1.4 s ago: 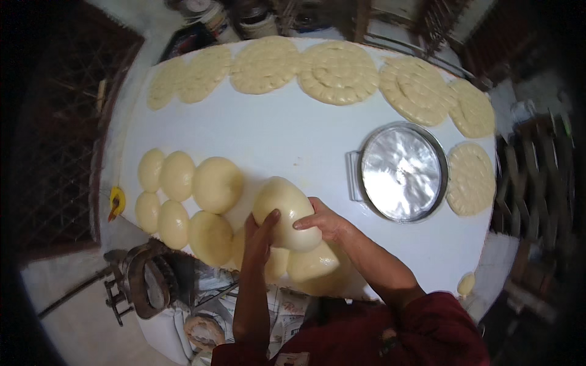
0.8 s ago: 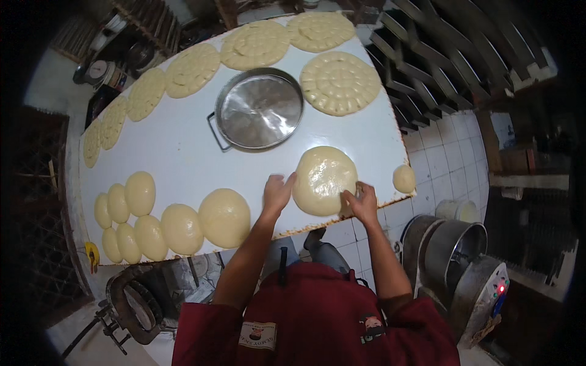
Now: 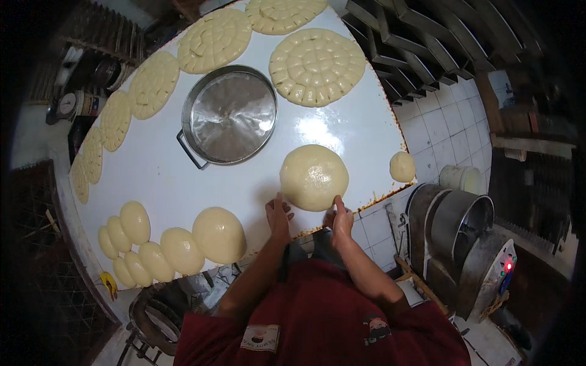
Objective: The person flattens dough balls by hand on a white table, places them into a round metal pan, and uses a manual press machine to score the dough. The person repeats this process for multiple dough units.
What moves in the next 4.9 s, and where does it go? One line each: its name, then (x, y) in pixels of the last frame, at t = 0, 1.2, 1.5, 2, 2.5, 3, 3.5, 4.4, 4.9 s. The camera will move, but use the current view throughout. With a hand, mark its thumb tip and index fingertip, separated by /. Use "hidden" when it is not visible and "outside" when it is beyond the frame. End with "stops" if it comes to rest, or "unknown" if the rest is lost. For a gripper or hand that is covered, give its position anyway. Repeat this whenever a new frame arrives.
large smooth dough piece: (314, 178) (305, 176) (304, 176) (307, 170) (309, 173) (313, 173) (314, 174) (311, 170) (311, 165)
left hand: (280, 190)/(284, 193) (262, 166)/(264, 170) (280, 194)/(285, 192) (299, 200)/(286, 180) (322, 195)/(319, 157) (332, 183)/(322, 146) (344, 181)/(328, 147) (333, 156)/(319, 127) (238, 251)/(227, 241)
right hand: (336, 191)/(334, 197) (331, 154)/(335, 158) (335, 172)/(333, 174) (312, 192)/(325, 168) (300, 176)/(305, 148) (306, 178)/(307, 146) (316, 179)/(315, 147) (301, 163)/(309, 132) (271, 159)/(291, 123)

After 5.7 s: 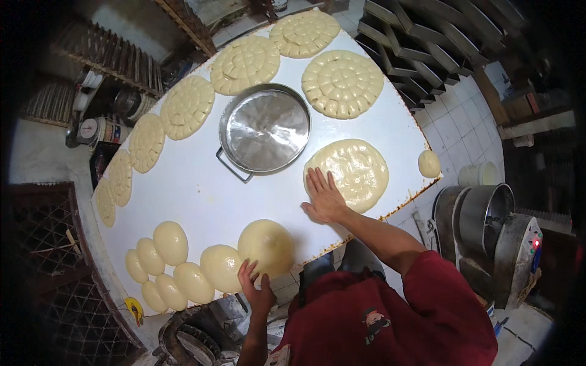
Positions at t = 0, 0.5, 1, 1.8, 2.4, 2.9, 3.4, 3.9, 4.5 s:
left hand: (266, 274)/(256, 262) (278, 266)/(269, 253) (298, 261)/(286, 249) (320, 265)/(305, 257) (292, 276)/(277, 268) (244, 271)/(236, 260) (240, 265)/(233, 251) (281, 265)/(271, 251) (298, 268)/(285, 257)
right hand: (303, 205)/(309, 176) (326, 221)/(334, 192) (350, 208)/(352, 178) (348, 165)/(352, 134) (307, 163)/(317, 133) (292, 186)/(306, 158) (311, 211)/(321, 183) (328, 218)/(334, 187) (356, 199)/(360, 167)

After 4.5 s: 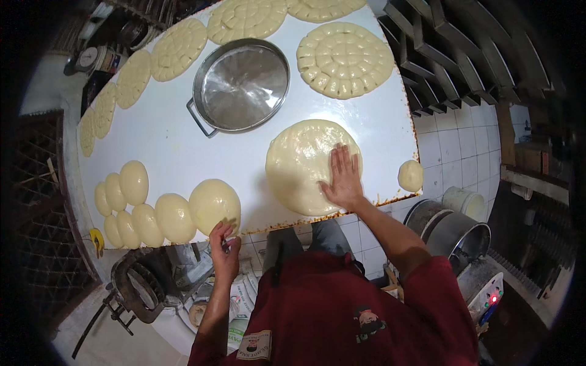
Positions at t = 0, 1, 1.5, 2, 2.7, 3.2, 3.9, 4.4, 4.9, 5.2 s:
left hand: (238, 238)/(228, 223) (186, 226)/(182, 214) (186, 223)/(182, 211) (228, 220)/(219, 208) (250, 232)/(236, 216) (220, 244)/(214, 229) (207, 242)/(203, 229) (221, 229)/(215, 217) (232, 237)/(223, 225) (216, 239)/(208, 227)
right hand: (319, 184)/(334, 153) (263, 190)/(271, 160) (276, 166)/(284, 133) (294, 144)/(311, 112) (333, 172)/(355, 145) (308, 199)/(327, 170) (302, 173)/(334, 151) (309, 147)/(338, 122) (279, 146)/(299, 113) (263, 151)/(287, 121)

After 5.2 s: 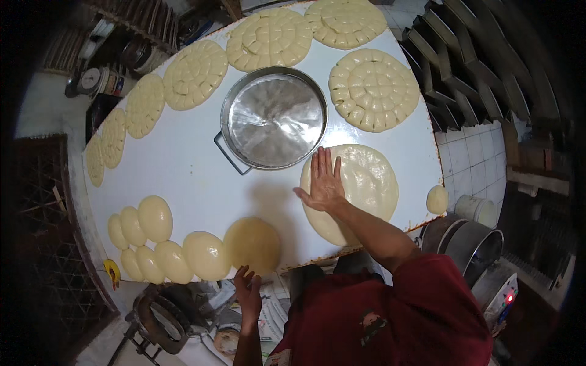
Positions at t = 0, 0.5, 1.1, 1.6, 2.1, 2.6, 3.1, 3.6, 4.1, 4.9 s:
left hand: (256, 275)/(245, 264) (220, 274)/(213, 262) (234, 266)/(227, 252) (280, 273)/(270, 260) (291, 277)/(280, 265) (279, 276)/(267, 262) (239, 270)/(230, 256) (226, 264)/(221, 247) (260, 267)/(255, 249) (279, 274)/(269, 259)
right hand: (298, 185)/(320, 153) (284, 210)/(299, 181) (317, 232)/(333, 204) (347, 232)/(352, 202) (364, 214)/(366, 183) (351, 175)/(363, 142) (312, 169)/(330, 138) (287, 200)/(305, 174) (314, 222)/(330, 194) (349, 197)/(372, 168)

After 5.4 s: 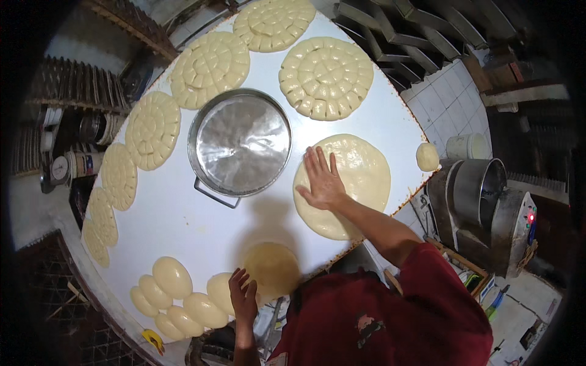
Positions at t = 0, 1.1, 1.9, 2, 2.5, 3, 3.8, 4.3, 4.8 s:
large smooth dough piece: (342, 187) (337, 188) (339, 184) (340, 186) (339, 185) (339, 192) (220, 142) (235, 145) (302, 173)
round metal pan with handle: (240, 143) (240, 143) (240, 143) (240, 143) (240, 143) (240, 143) (240, 143) (250, 142) (306, 173)
left hand: (254, 280)/(245, 268) (296, 266)/(284, 254) (305, 274)/(294, 265) (298, 280)/(287, 272) (289, 247)/(279, 235) (331, 190)/(323, 182) (222, 208)/(207, 191) (222, 181)/(206, 187) (264, 201)/(244, 200)
right hand: (298, 184)/(311, 150) (332, 222)/(337, 192) (316, 177)/(319, 141) (305, 182)/(308, 145) (309, 167)/(318, 138) (351, 196)/(342, 185) (298, 152)/(279, 132) (248, 143)/(233, 126) (304, 176)/(296, 144)

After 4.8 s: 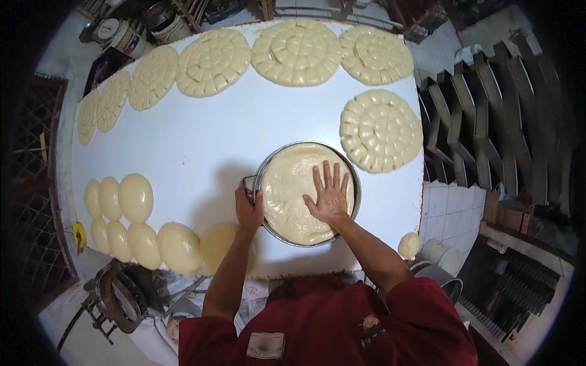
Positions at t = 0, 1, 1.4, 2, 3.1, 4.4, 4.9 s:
large smooth dough piece: (306, 193) (333, 224) (332, 222) (330, 221) (324, 223) (315, 235) (314, 238)
round metal pan with handle: (307, 194) (333, 220) (331, 221) (326, 220) (321, 224) (313, 235) (313, 239)
left hand: (259, 193)/(243, 180) (293, 208)/(283, 195) (334, 215)/(338, 190) (328, 219)/(327, 195) (327, 220)/(329, 196) (312, 229)/(305, 203) (308, 234)/(293, 213)
right hand: (305, 196)/(318, 167) (335, 215)/(343, 195) (328, 213)/(338, 190) (334, 213)/(346, 195) (330, 225)/(351, 208) (321, 227)/(335, 205) (320, 236)/(328, 213)

